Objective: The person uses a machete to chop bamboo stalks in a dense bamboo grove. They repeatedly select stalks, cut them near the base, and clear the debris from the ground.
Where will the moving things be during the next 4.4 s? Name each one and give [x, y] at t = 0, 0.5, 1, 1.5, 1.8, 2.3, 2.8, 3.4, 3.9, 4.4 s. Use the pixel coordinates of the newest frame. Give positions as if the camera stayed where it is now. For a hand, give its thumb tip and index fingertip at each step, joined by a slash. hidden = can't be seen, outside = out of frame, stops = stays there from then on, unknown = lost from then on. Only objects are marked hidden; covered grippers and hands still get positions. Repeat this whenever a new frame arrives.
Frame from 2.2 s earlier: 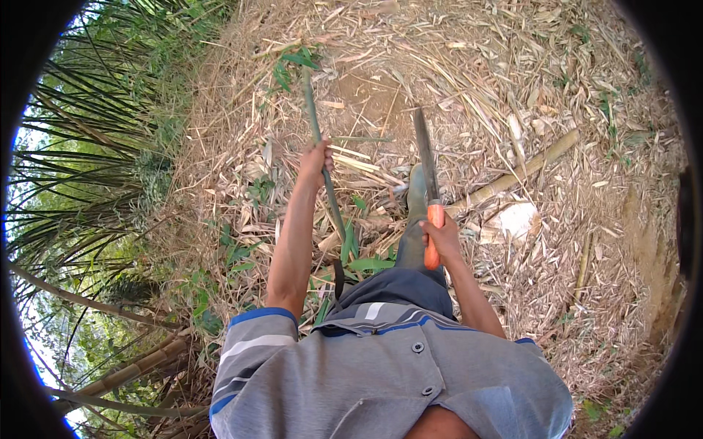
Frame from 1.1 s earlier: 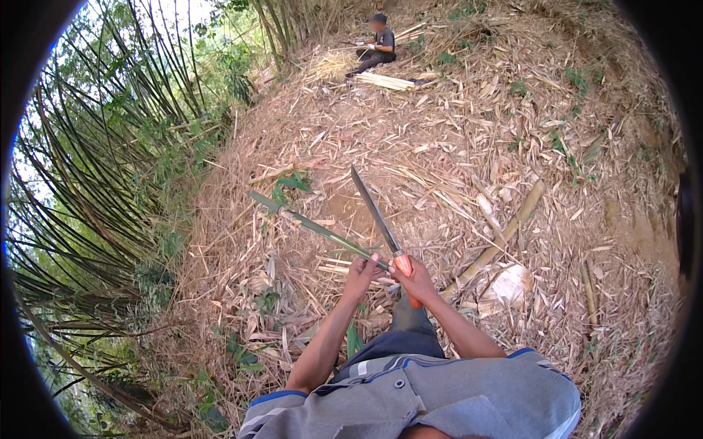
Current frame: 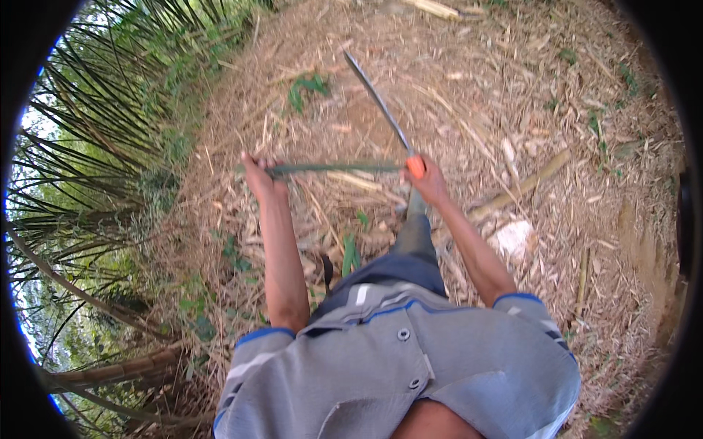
machete with orange handle: [390, 119] [389, 156] [393, 133] [356, 169] [353, 171] [379, 162] [498, 99] [445, 147] [489, 116] [465, 131]
green bamboo stick: [324, 168] [307, 159] [317, 140] [310, 139] [305, 150] [313, 133] [324, 129] [344, 120] [345, 124] [355, 134]
left hand: [243, 154]/[254, 158] [245, 141]/[259, 155] [268, 105]/[284, 123] [258, 126]/[271, 131] [249, 131]/[257, 136] [278, 113]/[288, 120] [296, 82]/[306, 94] [309, 83]/[319, 89] [312, 84]/[320, 91] [343, 74]/[348, 86]
right hand: [403, 173]/[414, 159] [400, 196]/[407, 186] [388, 182]/[395, 169] [364, 210]/[368, 204] [357, 203]/[360, 202] [400, 201]/[403, 193] [461, 127]/[467, 121] [433, 190]/[434, 185] [454, 147]/[462, 141] [454, 167]/[457, 161]

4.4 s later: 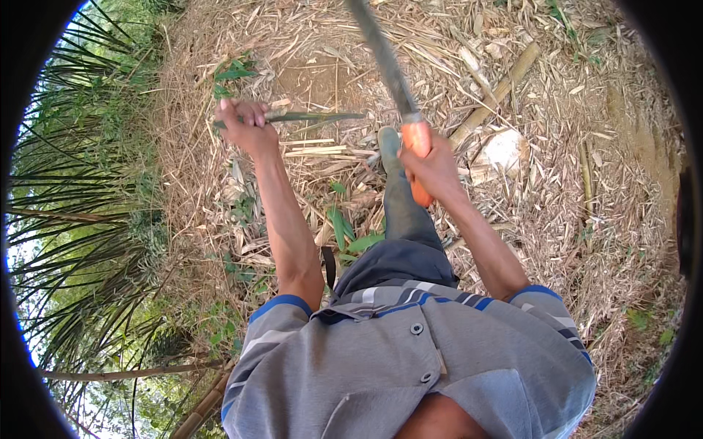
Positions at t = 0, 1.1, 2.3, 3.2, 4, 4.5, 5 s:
machete with orange handle: [402, 97] [462, 233] [476, 266] [470, 311] [499, 310] [495, 316] [466, 354]
green bamboo stick: [291, 116] [382, 107] stops
left hand: [224, 104]/[238, 112] [268, 128]/[256, 131] [275, 296]/[280, 297] [292, 285]/[293, 283] [388, 271]/[386, 267] [496, 244]/[495, 238] [489, 238]/[492, 234]
right hand: [401, 151]/[403, 137] [453, 242]/[456, 244] [472, 285]/[475, 286] [462, 323]/[463, 325] [496, 319]/[493, 323] [495, 328]/[493, 332] [464, 360]/[460, 366]

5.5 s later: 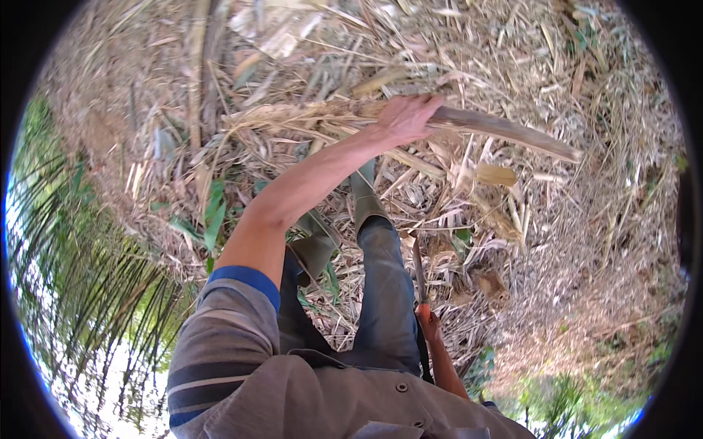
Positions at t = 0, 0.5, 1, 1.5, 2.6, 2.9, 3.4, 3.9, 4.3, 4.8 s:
machete with orange handle: [422, 291] [462, 239] [427, 173] [371, 214] [246, 269] [162, 309] [256, 282] [143, 286] [242, 270] [258, 273]
long brown dry bamboo slat: [412, 113] [87, 274] [142, 296] [171, 282] [211, 305] [226, 311] [231, 312] [225, 310] [204, 313] [200, 309]
right hand: [418, 314]/[422, 317] [457, 265]/[465, 264] [437, 207]/[447, 205] [397, 252]/[408, 234] [271, 284]/[276, 278] [205, 334]/[199, 317] [282, 299]/[288, 290] [207, 327]/[198, 311] [266, 285]/[265, 269] [275, 282]/[270, 258]

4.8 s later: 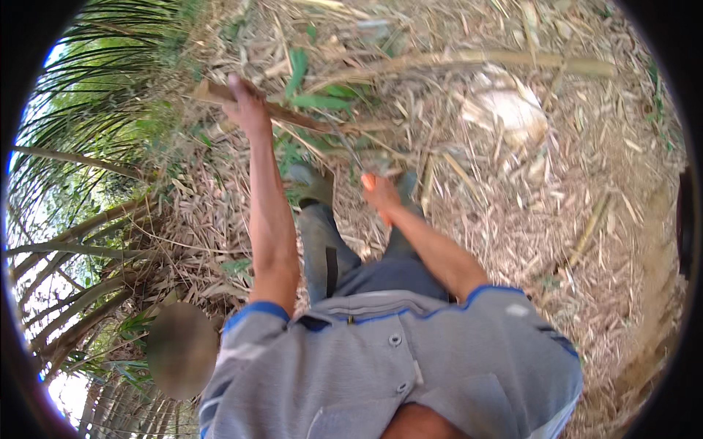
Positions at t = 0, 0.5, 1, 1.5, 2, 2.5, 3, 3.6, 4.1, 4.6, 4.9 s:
machete with orange handle: [357, 162] [371, 203] [458, 203] [452, 262] [451, 249] [450, 236] [442, 255] [437, 257] [434, 261] [460, 223] [450, 176]
long brown dry bamboo slat: [275, 111] [367, 129] [307, 107] [361, 178] [373, 179] [314, 61] hidden hidden hidden [337, 16] [337, 16]
short yellowish split bamboo piece: [426, 181] [426, 181] [426, 181] [426, 181] [426, 181] [426, 181] [426, 181] [425, 185] [430, 150] [385, 96] [342, 74]
left hand: [220, 80]/[239, 89] [378, 119]/[374, 109] [248, 111]/[258, 108] [331, 174]/[335, 175] [343, 175]/[349, 169] [270, 52]/[276, 50] [362, 156]/[365, 158] [429, 180]/[424, 175] [425, 138]/[422, 136] [335, 50]/[342, 56] [262, 17]/[281, 21]
right hand: [363, 179]/[373, 168] [366, 214]/[368, 216] [446, 217]/[447, 218] [446, 279]/[448, 281] [446, 268]/[448, 271] [446, 259]/[447, 260] [438, 269]/[439, 275] [430, 275]/[429, 280] [420, 279]/[421, 282] [444, 263]/[453, 259] [457, 230]/[466, 218]

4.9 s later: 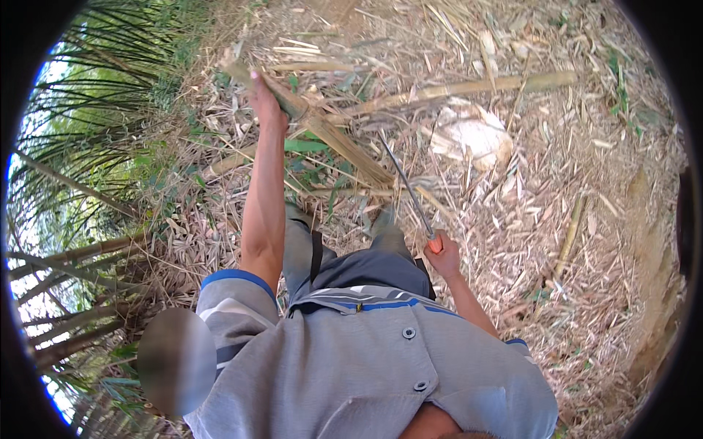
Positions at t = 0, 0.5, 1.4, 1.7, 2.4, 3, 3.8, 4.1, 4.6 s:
machete with orange handle: [415, 200] [403, 170] [411, 94] [359, 143] [361, 167] [360, 136] [344, 165] [351, 144] [393, 171]
short yellowish split bamboo piece: [311, 119] [263, 128] [277, 119] [275, 127] [265, 118] [249, 122] [251, 136] [247, 136] [223, 135]
left hand: [249, 74]/[263, 76] [199, 94]/[215, 91] [210, 78]/[225, 80] [222, 88]/[231, 90] [220, 74]/[232, 74] [210, 90]/[219, 93] [197, 124]/[209, 120] [188, 137]/[201, 133] [161, 152]/[170, 141]
right hand: [427, 247]/[434, 235] [432, 223]/[440, 212] [388, 190]/[394, 177] [397, 200]/[400, 185] [394, 204]/[395, 186] [410, 162]/[407, 148] [381, 201]/[383, 193] [384, 182]/[385, 172] [410, 221]/[416, 216]

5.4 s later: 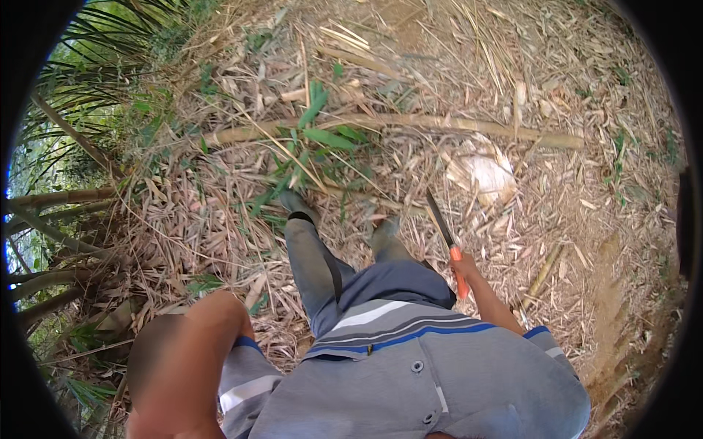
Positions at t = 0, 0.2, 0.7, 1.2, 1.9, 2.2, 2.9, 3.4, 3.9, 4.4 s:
machete with orange handle: [447, 239] [449, 252] [448, 287] [426, 309] [439, 281] [445, 273] [460, 249] [463, 203] [470, 186] [419, 153]
thin dry bamboo stick: [305, 71] [305, 71] [305, 71] [305, 71] [303, 106] [279, 146] [256, 160] [295, 148] [308, 140] [341, 81]
right hand: [449, 263]/[452, 262] [448, 276]/[450, 275] [445, 304]/[446, 307] [420, 328]/[422, 327] [433, 301]/[435, 302] [440, 295]/[441, 294] [454, 271]/[455, 272] [460, 244]/[462, 238] [470, 230]/[475, 214] [434, 228]/[434, 209]

